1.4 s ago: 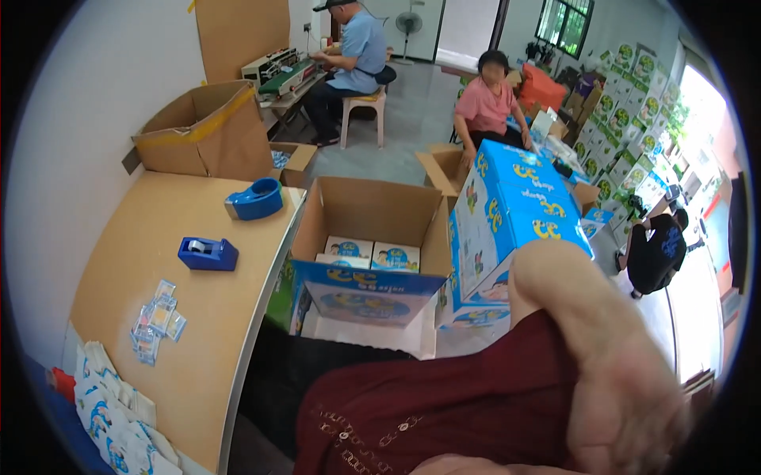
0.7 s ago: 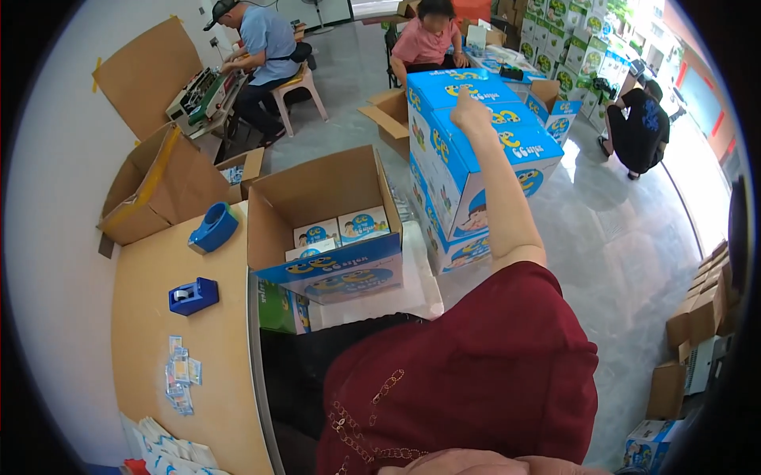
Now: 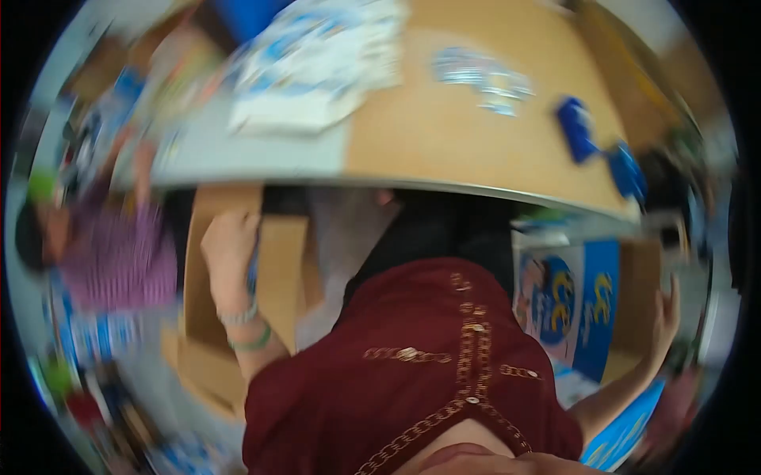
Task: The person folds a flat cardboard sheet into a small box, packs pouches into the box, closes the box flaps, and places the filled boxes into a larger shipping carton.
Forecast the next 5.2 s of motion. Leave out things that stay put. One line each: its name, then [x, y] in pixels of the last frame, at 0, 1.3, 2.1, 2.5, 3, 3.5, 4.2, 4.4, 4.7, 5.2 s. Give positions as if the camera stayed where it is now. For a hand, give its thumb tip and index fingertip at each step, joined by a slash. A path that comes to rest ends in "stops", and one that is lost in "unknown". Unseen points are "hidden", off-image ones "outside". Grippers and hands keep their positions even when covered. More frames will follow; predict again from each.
left hand: [253, 219]/[247, 219] [442, 142]/[438, 130] [413, 134]/[410, 130] [403, 131]/[404, 134] [446, 164]/[442, 152] [478, 209]/[476, 209] [429, 180]/[441, 183] stops
right hand: [660, 291]/[675, 271] [691, 241]/[696, 245] [603, 288]/[611, 277] [582, 335]/[586, 333] [590, 329]/[592, 330] [592, 327]/[597, 329] [581, 330]/[589, 330] [586, 329]/[590, 332] stops

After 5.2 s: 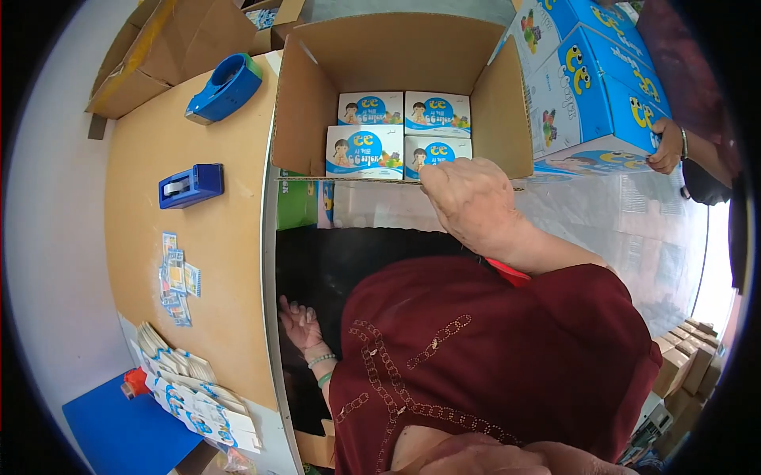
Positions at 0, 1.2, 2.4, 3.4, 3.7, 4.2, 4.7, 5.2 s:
right hand: [440, 186]/[443, 188] [429, 172]/[435, 157] unknown

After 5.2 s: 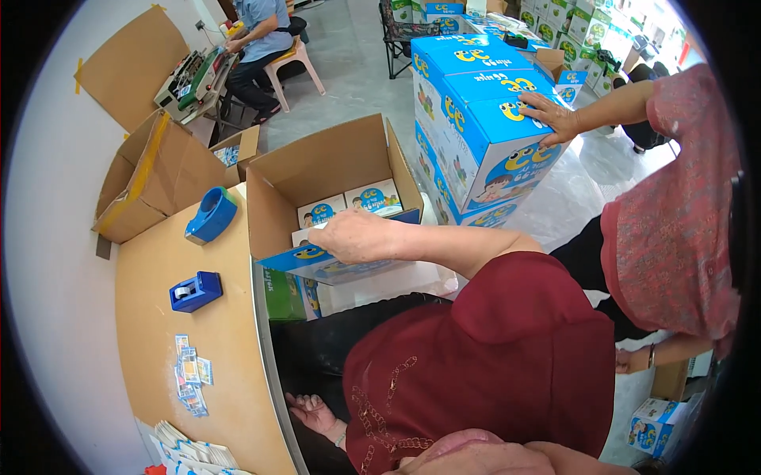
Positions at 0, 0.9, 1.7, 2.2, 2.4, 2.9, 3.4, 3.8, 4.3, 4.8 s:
left hand: [290, 408]/[287, 393] [297, 413]/[295, 405] [318, 447]/[308, 440] [329, 449]/[320, 438] [317, 444]/[309, 432] [307, 421]/[307, 404] [292, 435]/[294, 424] [292, 426]/[294, 406] [302, 433]/[300, 411] [306, 444]/[301, 423]
right hand: [330, 247]/[329, 239] [260, 331]/[235, 333] [224, 357]/[223, 355] [238, 368]/[237, 367] [236, 381]/[234, 380] [240, 394]/[241, 396] stops

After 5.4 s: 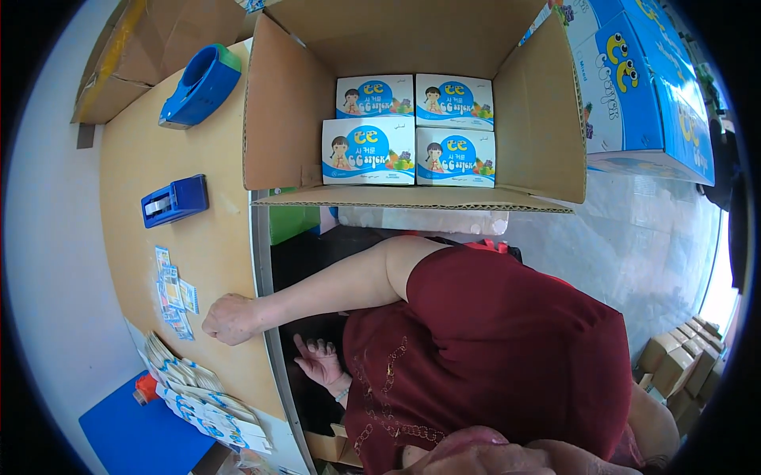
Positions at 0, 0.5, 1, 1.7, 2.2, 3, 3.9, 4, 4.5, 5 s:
left hand: [294, 359]/[296, 334] [295, 362]/[296, 336] [296, 363]/[297, 338] [315, 355]/[310, 334] [311, 358]/[304, 340] [314, 369]/[306, 353] [300, 360]/[294, 344] [301, 359]/[295, 344] [303, 361]/[298, 345] [296, 354]/[293, 341]

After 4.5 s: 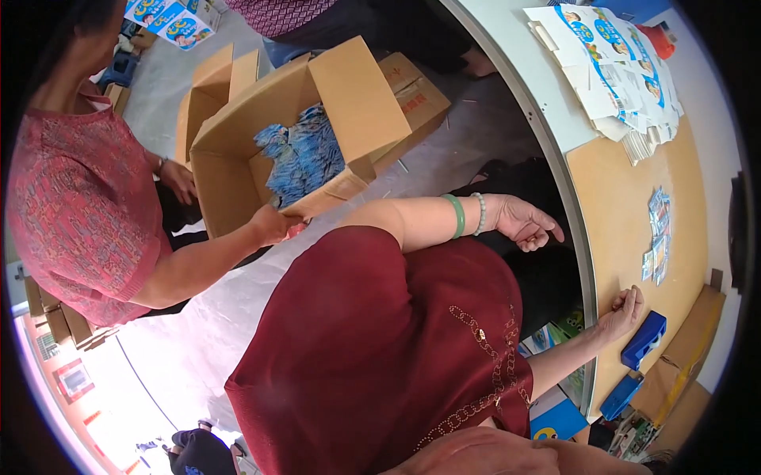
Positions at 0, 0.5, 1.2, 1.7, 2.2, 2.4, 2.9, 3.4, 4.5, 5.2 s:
left hand: [553, 224]/[560, 240] [557, 217]/[562, 232] [558, 214]/[564, 228] [558, 218]/[564, 233] [557, 218]/[563, 233] [557, 219]/[563, 234] [544, 211]/[552, 224] [560, 229]/[558, 240] [574, 240]/[571, 250] [554, 199]/[563, 217]
right hand: [634, 290]/[634, 285] [635, 285]/[636, 280] [634, 281]/[635, 278] [635, 281]/[634, 277] [633, 282]/[634, 278] [635, 281]/[634, 276] [627, 265]/[626, 260] [635, 263]/[635, 254] [634, 264]/[634, 256] [632, 277]/[628, 274]

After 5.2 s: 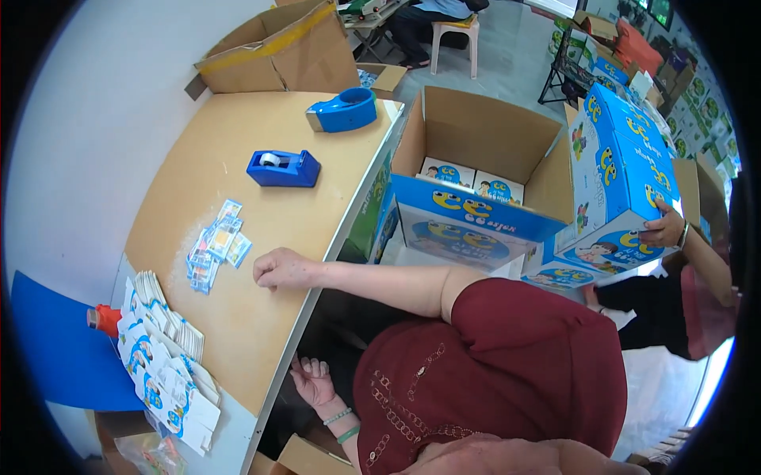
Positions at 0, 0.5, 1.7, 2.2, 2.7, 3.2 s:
left hand: [290, 372]/[293, 349] [296, 368]/[298, 347] [309, 359]/[315, 339] [308, 363]/[312, 341] [306, 369]/[308, 347] [310, 364]/[313, 342]

